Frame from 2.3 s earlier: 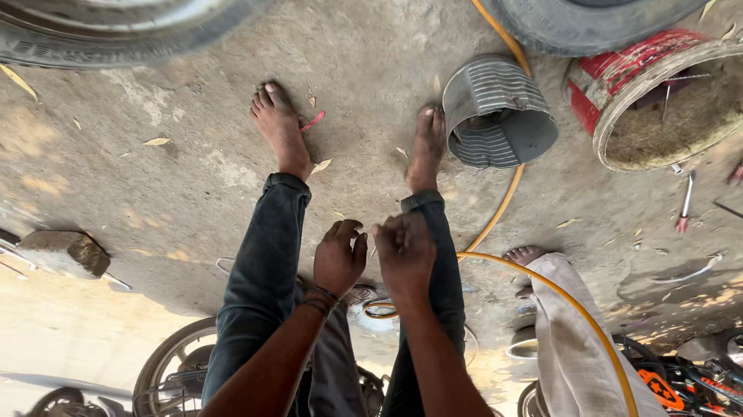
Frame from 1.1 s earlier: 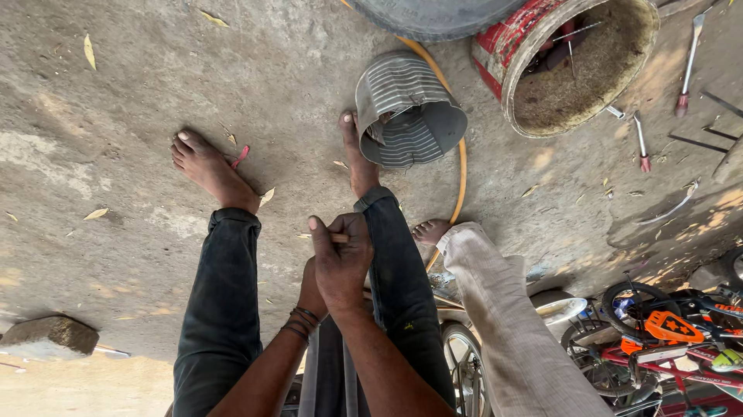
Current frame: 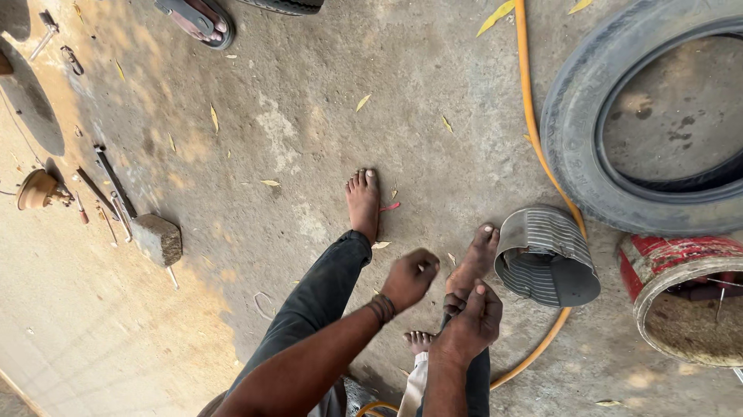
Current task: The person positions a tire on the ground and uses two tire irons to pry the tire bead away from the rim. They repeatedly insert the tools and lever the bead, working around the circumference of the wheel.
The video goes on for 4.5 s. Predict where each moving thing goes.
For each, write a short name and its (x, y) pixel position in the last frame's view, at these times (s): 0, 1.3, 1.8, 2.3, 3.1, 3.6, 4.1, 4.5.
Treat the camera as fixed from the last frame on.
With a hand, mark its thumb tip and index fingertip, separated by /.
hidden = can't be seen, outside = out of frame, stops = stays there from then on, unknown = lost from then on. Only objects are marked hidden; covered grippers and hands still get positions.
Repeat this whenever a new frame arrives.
tire on white steel rim: (282, 6) (282, 6) (359, 83) (414, 138) (408, 193) stops
small orange-handled valve tool: (478, 284) (437, 303) (426, 309) (427, 319) (436, 235) (441, 188) stops
left hand: (434, 268)/(433, 266) (404, 196)/(403, 191) unknown
right hand: (480, 287)/(475, 283) (427, 285)/(425, 281) (415, 291)/(413, 288) (414, 304)/(412, 301) (446, 304)/(469, 283) (422, 303)/(428, 291) (414, 306)/(416, 297) (414, 308)/(415, 299)

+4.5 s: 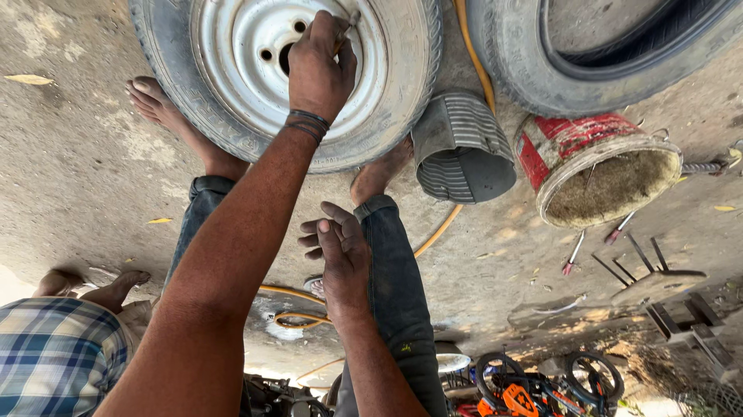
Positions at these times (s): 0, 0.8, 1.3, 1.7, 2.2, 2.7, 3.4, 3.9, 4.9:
left hand: (344, 42)/(339, 28) (343, 35)/(337, 30) (331, 25)/(345, 44) (344, 36)/(337, 34) (349, 48)/(332, 39) (349, 30)/(341, 58) (352, 31)/(340, 39) (349, 41)/(332, 62) (345, 35)/(331, 49)
right hand: (326, 222)/(322, 207) (314, 226)/(311, 214) (310, 226)/(305, 217) (310, 227)/(304, 220) (315, 226)/(306, 218) (313, 228)/(303, 223) (307, 231)/(299, 228) (304, 235)/(300, 226) (306, 237)/(297, 234)

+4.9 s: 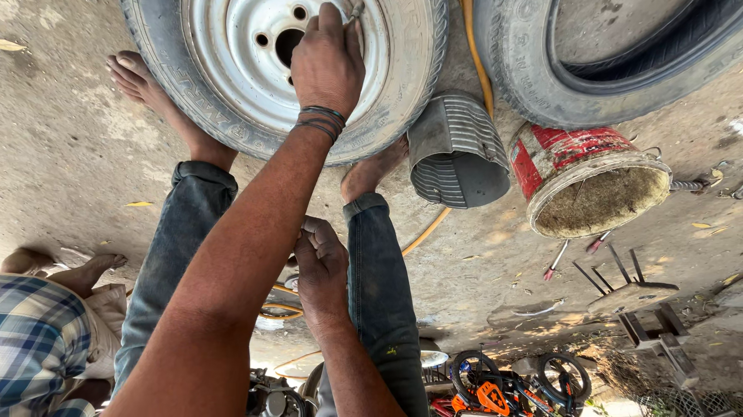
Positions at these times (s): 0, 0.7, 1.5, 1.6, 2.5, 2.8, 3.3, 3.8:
left hand: (351, 21)/(335, 34) (356, 22)/(338, 35) (343, 19)/(341, 24) (339, 14)/(340, 24) (342, 14)/(340, 18) (344, 37)/(344, 18) (346, 27)/(340, 9) (349, 30)/(348, 14)

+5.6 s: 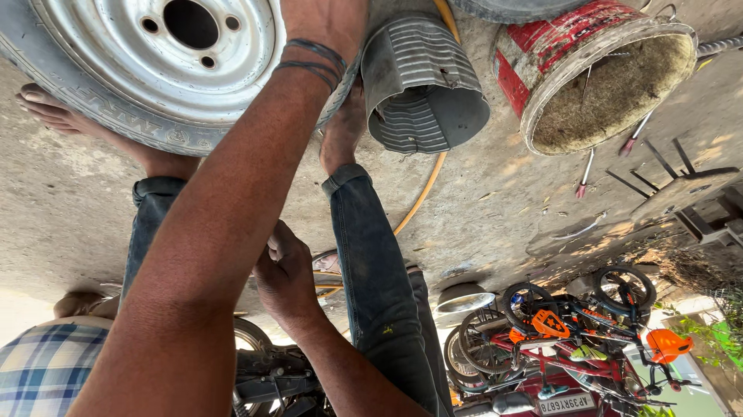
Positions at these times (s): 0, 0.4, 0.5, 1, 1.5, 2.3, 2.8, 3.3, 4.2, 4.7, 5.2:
grey ribbed container: (424, 86) (424, 86) (435, 92) (431, 146) (415, 158) stops
red-handled tire iron: (585, 174) (585, 174) (585, 174) (585, 174) (585, 174) (585, 174) (585, 174) (585, 174) (561, 162) (601, 115) (593, 121)
red-handled tire iron: (634, 136) (634, 136) (634, 136) (634, 136) (634, 136) (634, 136) (634, 136) (634, 136) (634, 136) (636, 116) (616, 117)
right hand: (249, 240)/(246, 231) (248, 259)/(252, 258) (248, 258)/(253, 255) (239, 248)/(244, 236) (209, 271)/(223, 249) (308, 212)/(319, 198) (303, 258)/(310, 242) (444, 215)/(450, 206) (556, 164)/(566, 158) (597, 116)/(621, 104) (587, 118)/(597, 110)

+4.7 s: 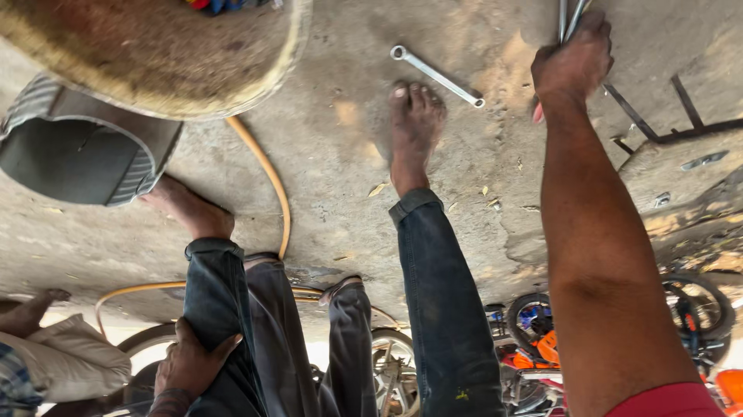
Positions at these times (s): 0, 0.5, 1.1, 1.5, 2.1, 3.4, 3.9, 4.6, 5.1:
tire on white steel rim: hidden hidden hidden hidden hidden outside outside (34, 79) outside
red-handled tire iron: (558, 46) (544, 59) (552, 47) (501, 111) (493, 198) outside outside (62, 138) (197, 226)
red-handled tire iron: (572, 29) (533, 37) (546, 34) (489, 83) (421, 227) outside outside outside (35, 333)
left hand: (238, 338)/(178, 323) (247, 333)/(187, 315) (246, 333)/(188, 316) (250, 324)/(195, 312) (260, 302)/(207, 293) (241, 314)/(237, 290) (249, 313)/(241, 290) (255, 302)/(234, 284) (205, 296)/(213, 281)
right hand: (552, 49)/(587, 22) (536, 54)/(550, 40) (547, 39)/(566, 24) (505, 71)/(512, 69) (477, 200)/(481, 200) outside outside (67, 136)/(60, 120) (217, 258)/(234, 253)

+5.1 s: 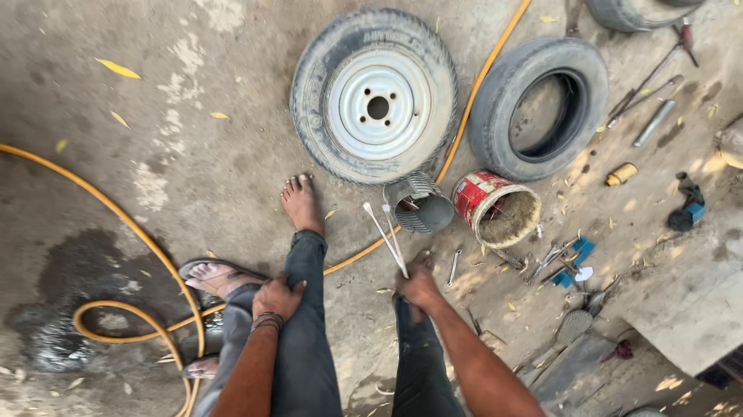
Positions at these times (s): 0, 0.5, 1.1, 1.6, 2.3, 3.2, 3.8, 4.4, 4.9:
red-handled tire iron: (398, 253) (451, 322) (390, 334) (406, 380) (257, 409) outside (329, 411) outside (318, 404)
red-handled tire iron: (391, 248) (442, 315) (389, 326) (410, 371) (284, 389) (303, 407) (342, 397) (356, 408) (333, 394)
left hand: (308, 282)/(287, 275) (230, 297)/(214, 291) (295, 156)/(279, 143) outside (698, 91)/(686, 61) (580, 103)/(578, 79) outside (731, 95)/(703, 65) (728, 169)/(700, 141)
right hand: (395, 272)/(396, 275) (429, 344)/(430, 343) (375, 349)/(367, 353) (387, 387)/(366, 383) (260, 392)/(207, 382) (280, 411)/(255, 406) (322, 400)/(287, 385) (349, 409)/(307, 394) (287, 411)/(252, 406)

